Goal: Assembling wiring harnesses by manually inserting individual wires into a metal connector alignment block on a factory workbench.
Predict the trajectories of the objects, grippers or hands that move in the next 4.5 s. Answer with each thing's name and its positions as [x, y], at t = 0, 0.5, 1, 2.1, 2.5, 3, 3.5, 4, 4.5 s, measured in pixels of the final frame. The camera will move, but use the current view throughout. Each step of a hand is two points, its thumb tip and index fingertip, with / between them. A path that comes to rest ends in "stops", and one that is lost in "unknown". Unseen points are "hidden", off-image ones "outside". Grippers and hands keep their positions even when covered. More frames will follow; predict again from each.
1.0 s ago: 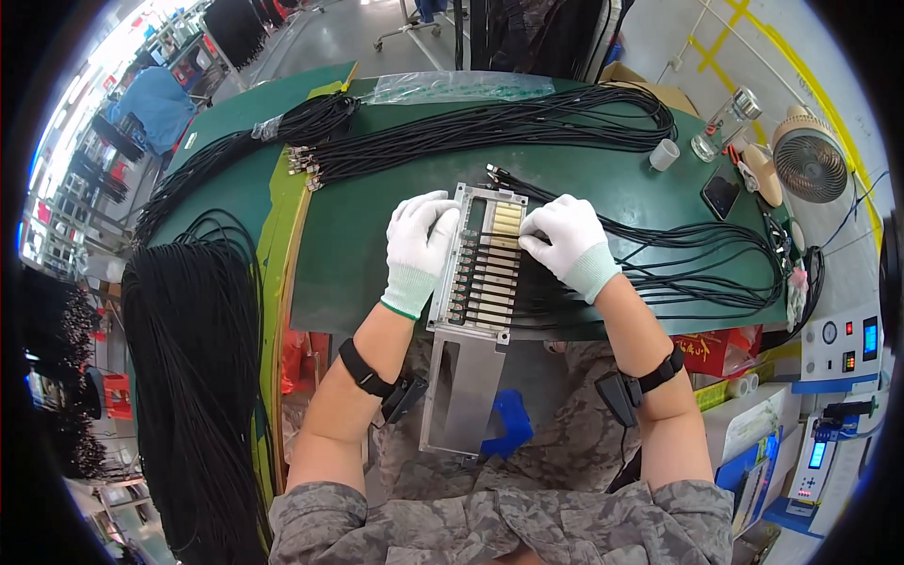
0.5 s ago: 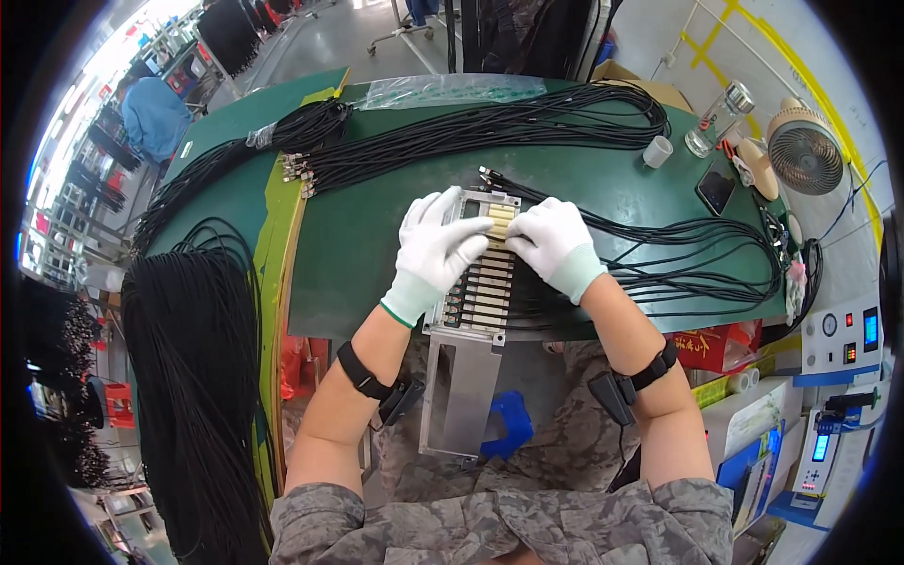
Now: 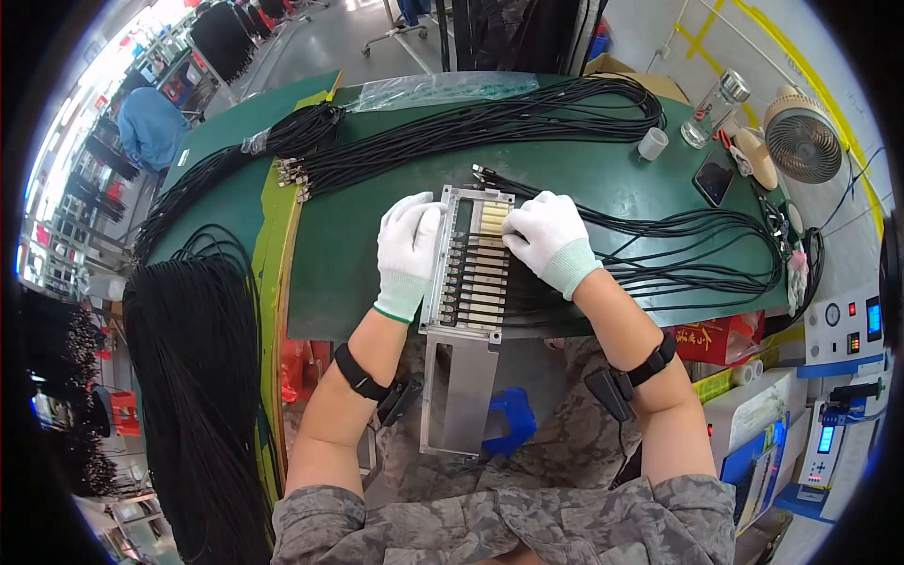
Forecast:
black cable with metal connector: hidden [532, 197] [536, 197] [491, 234] [487, 234] [483, 232] [498, 226] stops
left hand: [444, 219]/[446, 204] [488, 252]/[491, 233] [446, 211]/[442, 209] [473, 233]/[465, 233] [471, 233]/[459, 233] [472, 232]/[460, 233] [447, 213]/[435, 217] [442, 213]/[441, 208] [453, 217]/[456, 199]
right hand: [508, 236]/[514, 235] [533, 193]/[541, 191] [545, 196]/[551, 194] [485, 247]/[492, 234] [480, 244]/[488, 233] [482, 244]/[496, 238] [518, 231]/[524, 229] [525, 229]/[528, 225] [516, 228]/[522, 224]

